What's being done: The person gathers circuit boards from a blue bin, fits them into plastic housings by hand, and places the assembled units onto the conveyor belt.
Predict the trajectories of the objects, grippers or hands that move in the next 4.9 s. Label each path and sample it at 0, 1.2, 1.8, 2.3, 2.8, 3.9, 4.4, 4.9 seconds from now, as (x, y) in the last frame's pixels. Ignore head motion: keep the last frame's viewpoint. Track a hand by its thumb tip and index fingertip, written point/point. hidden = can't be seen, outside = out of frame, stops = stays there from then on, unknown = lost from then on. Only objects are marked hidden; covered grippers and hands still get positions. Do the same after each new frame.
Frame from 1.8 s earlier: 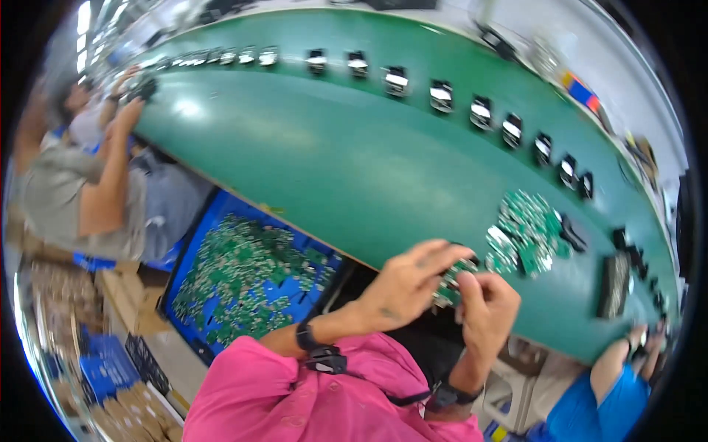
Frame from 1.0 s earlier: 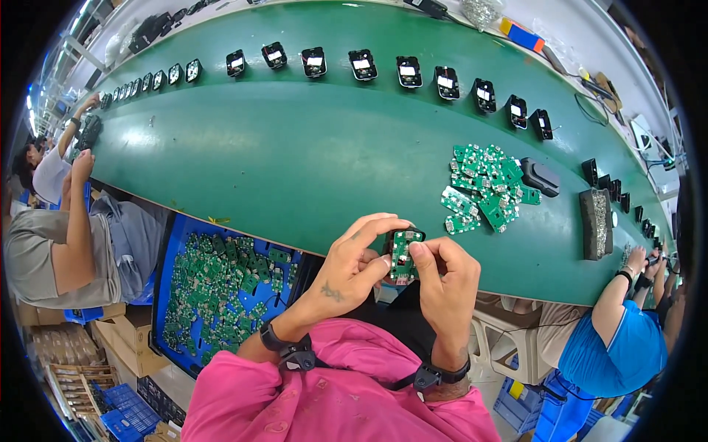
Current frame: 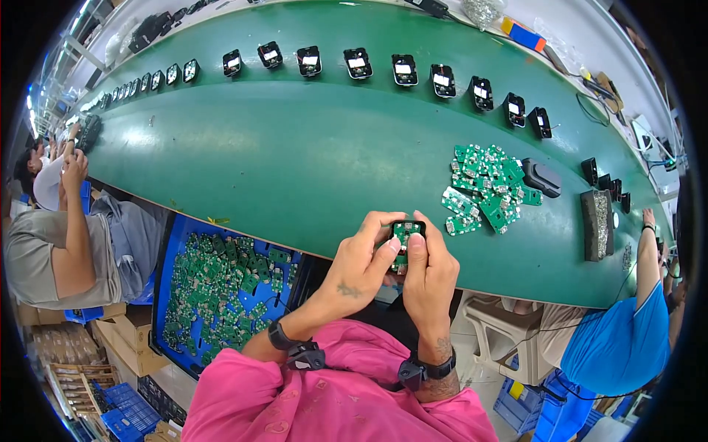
black plastic housing: (406, 245) (205, 79) (200, 68) stops
green circuit board: (406, 246) (205, 79) (199, 67) stops
black plastic housing: (270, 54) (270, 54) (270, 54) (338, 163) (380, 214) (380, 214) (389, 212) (398, 217)
green circuit board: (462, 223) (462, 223) (462, 223) (451, 228) (431, 255) (381, 219) (385, 220) (384, 226)
green circuit board: (458, 202) (458, 202) (458, 202) (458, 202) (440, 230) hidden (440, 224) (440, 224)
left hand: (393, 238)/(394, 214) (201, 77)/(198, 71) (264, 72)/(240, 43) (340, 191)/(323, 136) (388, 269)/(383, 242) (374, 223)/(373, 211) (380, 228)/(387, 186) (384, 232)/(391, 196)
right hand: (415, 236)/(416, 217) (367, 231)/(373, 218) (366, 234)/(372, 224) (445, 246)/(471, 234) (434, 259)/(456, 254) (396, 213)/(402, 219) (395, 221)/(406, 225) (396, 231)/(394, 220)

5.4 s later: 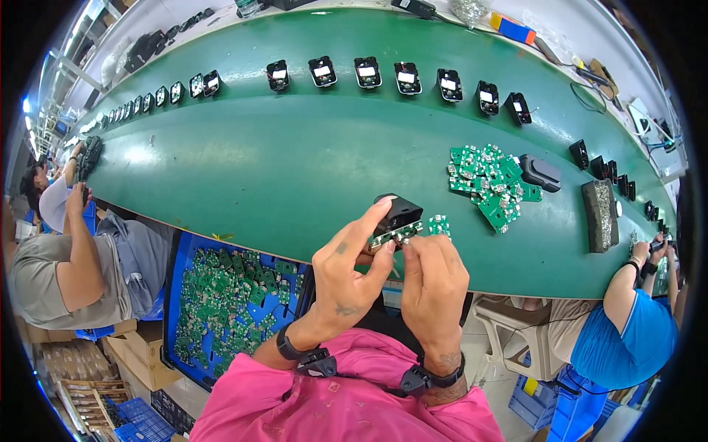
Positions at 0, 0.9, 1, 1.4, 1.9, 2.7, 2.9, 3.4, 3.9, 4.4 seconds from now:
black plastic housing: (398, 218) (407, 225) (406, 225) (404, 227) (403, 228) (407, 234) (396, 237) (404, 255) (421, 279) (407, 271)
green circuit board: (396, 235) (403, 250) (403, 251) (401, 252) (402, 252) (393, 263) (398, 254) (412, 263) (431, 281) (412, 277)
left hand: (385, 244)/(383, 200) (385, 251)/(404, 218) (387, 252)/(403, 222) (385, 256)/(401, 220) (391, 261)/(386, 218) (383, 260)/(391, 228) (388, 262)/(387, 221) (413, 277)/(413, 224) (416, 278)/(436, 247) (391, 280)/(405, 238)
right hand: (409, 248)/(410, 246) (412, 258)/(414, 254) (412, 258)/(414, 256) (411, 256)/(412, 259) (412, 260)/(409, 271) (405, 261)/(406, 260) (410, 261)/(415, 266) (428, 264)/(431, 273) (446, 264)/(447, 281) (420, 263)/(427, 275)

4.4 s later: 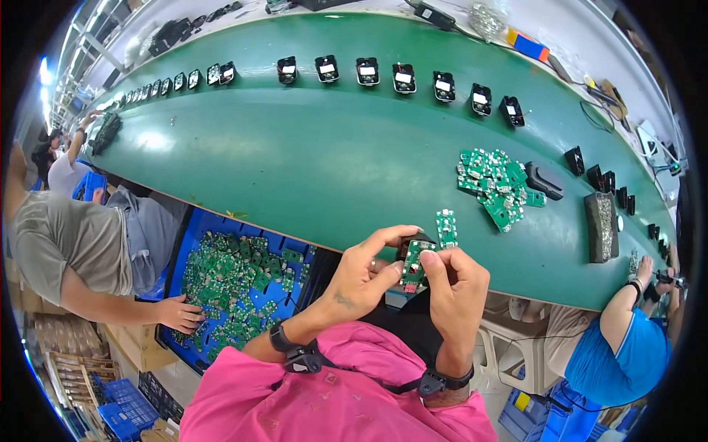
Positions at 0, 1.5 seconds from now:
left hand: (397, 267)/(413, 227) (401, 253)/(409, 226)
right hand: (426, 251)/(431, 265) (416, 248)/(421, 226)

